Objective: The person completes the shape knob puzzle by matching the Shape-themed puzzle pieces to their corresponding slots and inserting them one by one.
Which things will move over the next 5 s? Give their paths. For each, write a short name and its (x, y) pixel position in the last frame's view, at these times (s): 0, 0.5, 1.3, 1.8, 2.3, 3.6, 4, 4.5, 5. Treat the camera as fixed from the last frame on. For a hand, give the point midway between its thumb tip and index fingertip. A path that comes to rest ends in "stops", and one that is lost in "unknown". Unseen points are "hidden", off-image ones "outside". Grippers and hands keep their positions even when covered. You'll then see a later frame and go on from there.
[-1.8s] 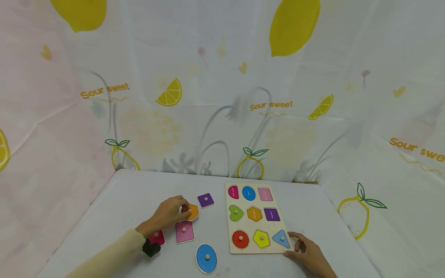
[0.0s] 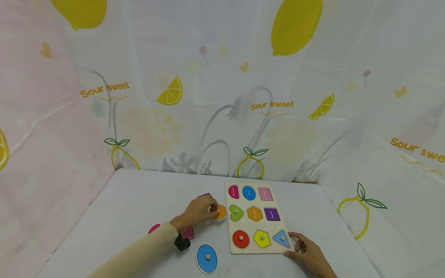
orange hexagon puzzle piece: (218, 212) (225, 215) (235, 216) (239, 215) (244, 215) (254, 214) stops
left hand: (215, 213) (221, 216) (230, 217) (236, 216) (240, 216) (250, 214) (251, 213) (251, 214) (245, 214)

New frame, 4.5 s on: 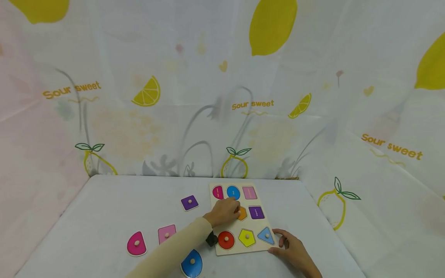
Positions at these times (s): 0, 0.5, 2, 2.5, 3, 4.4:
left hand: (236, 214) (230, 215) (182, 224) (174, 219) (175, 212) (187, 204)

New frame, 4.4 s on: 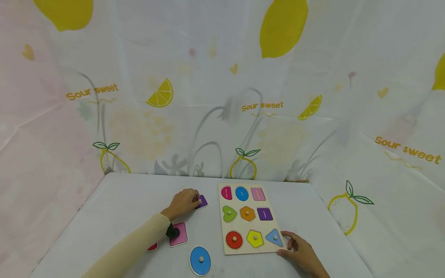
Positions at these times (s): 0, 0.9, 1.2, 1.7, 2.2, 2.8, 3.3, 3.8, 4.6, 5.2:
purple diamond puzzle piece: (200, 202) (201, 201) (203, 202) (207, 204) (214, 205) (225, 205) (235, 206) (245, 210) (257, 214) (261, 214)
left hand: (196, 203) (197, 202) (198, 203) (202, 205) (208, 206) (220, 207) (231, 207) (240, 212) (251, 215) (256, 215)

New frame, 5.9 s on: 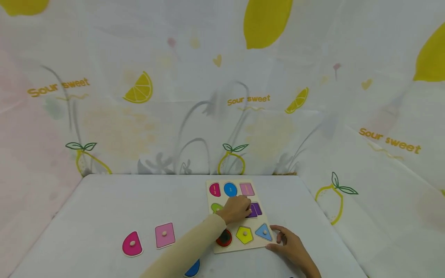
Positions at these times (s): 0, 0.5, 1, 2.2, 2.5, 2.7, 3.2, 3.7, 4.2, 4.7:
left hand: (245, 212) (247, 208) (248, 208) (251, 207) (251, 207) (251, 207) (246, 208) (221, 211) (197, 219) (176, 226)

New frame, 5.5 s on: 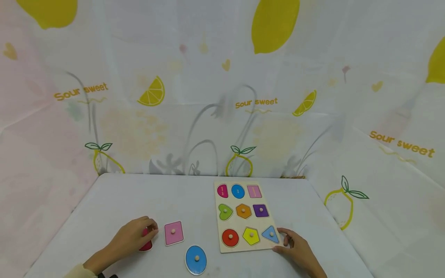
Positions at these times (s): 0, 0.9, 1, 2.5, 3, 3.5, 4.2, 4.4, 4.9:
magenta semicircle puzzle piece: (145, 242) (143, 241) (143, 241) (156, 225) (166, 219) (174, 215) (184, 213) (186, 211) (192, 210)
left hand: (153, 233) (140, 243) (140, 243) (153, 227) (163, 221) (170, 218) (181, 215) (183, 213) (190, 211)

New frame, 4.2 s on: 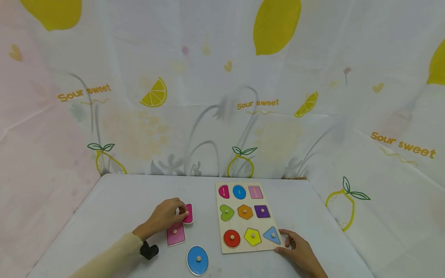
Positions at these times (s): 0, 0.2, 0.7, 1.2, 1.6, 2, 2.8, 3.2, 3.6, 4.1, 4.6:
magenta semicircle puzzle piece: (186, 213) (189, 211) (194, 210) (198, 207) (205, 203) (210, 201) (215, 197) (218, 195) (220, 193) (223, 192) (224, 191)
left hand: (183, 215) (185, 214) (191, 212) (195, 209) (201, 205) (207, 203) (211, 199) (215, 197) (216, 194) (219, 193) (221, 192)

